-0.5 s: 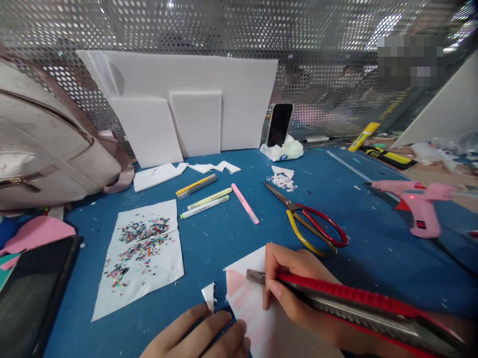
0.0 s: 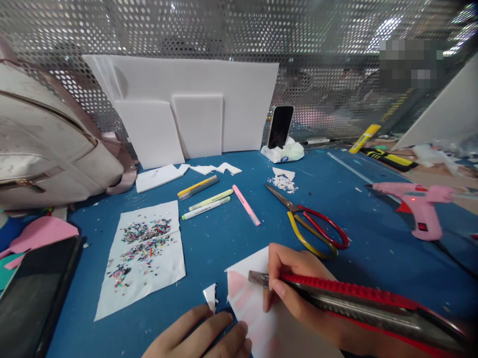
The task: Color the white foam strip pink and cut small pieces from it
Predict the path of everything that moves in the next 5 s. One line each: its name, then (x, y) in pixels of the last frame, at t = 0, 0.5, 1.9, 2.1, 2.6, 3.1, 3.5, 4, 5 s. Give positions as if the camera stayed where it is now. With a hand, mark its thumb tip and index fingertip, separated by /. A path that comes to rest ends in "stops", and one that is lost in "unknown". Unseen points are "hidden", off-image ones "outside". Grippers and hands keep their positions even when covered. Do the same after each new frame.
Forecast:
red utility knife: (355, 305) (379, 294) (353, 260) (373, 284) (386, 295) (380, 292) (371, 288) (348, 272) (328, 259)
white foam strip with pink patches: (273, 318) (273, 318) (285, 339) (284, 344) (287, 347) (282, 345) (281, 343) (332, 348) (306, 325)
pink triangular foam piece: hidden hidden hidden (234, 302) (232, 316) (229, 322) (229, 320) (208, 345) outside
right hand: (267, 281)/(280, 293) (275, 262)/(281, 270) (279, 252)/(282, 235) (281, 265)/(287, 245) (282, 273)/(288, 251) (283, 276)/(286, 255) (279, 272)/(284, 252) (271, 257)/(277, 245) (272, 238)/(274, 232)

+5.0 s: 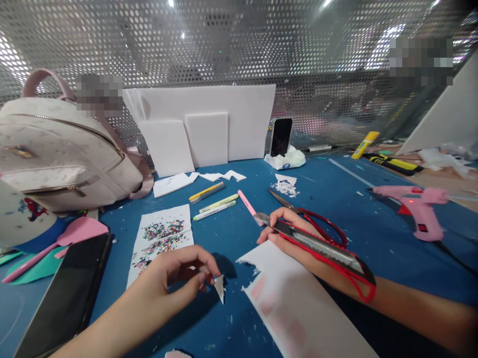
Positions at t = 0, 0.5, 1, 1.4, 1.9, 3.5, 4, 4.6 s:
red utility knife: (317, 248) (318, 252) (319, 257) (307, 232) (340, 299) (248, 300) (251, 296) (286, 186)
white foam strip with pink patches: (302, 308) (306, 314) (309, 320) (308, 314) stops
pink triangular foam piece: (177, 354) outside outside (235, 305) (252, 295) hidden hidden (254, 317)
left hand: (210, 271)/(221, 278) outside/(192, 323) outside/(189, 330) (215, 297)/(239, 287) (242, 303)/(243, 281) unknown

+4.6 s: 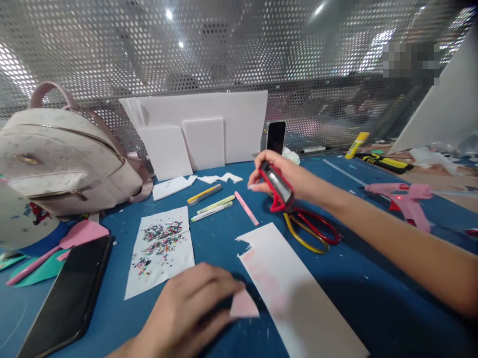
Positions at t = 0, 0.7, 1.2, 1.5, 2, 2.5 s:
red utility knife: (276, 185) (264, 248) (262, 253) (261, 253) stops
pink triangular foam piece: (243, 305) (225, 267) (225, 268) (226, 268) stops
left hand: (232, 310)/(245, 289) (218, 273)/(225, 256) (218, 273)/(227, 257) (219, 273)/(227, 255) (221, 276)/(223, 257) (222, 280)/(223, 262)
right hand: (251, 192)/(259, 175) (230, 249)/(236, 229) (229, 260)/(236, 234) (229, 257)/(235, 235) (231, 246)/(234, 235) (228, 259)/(234, 237)

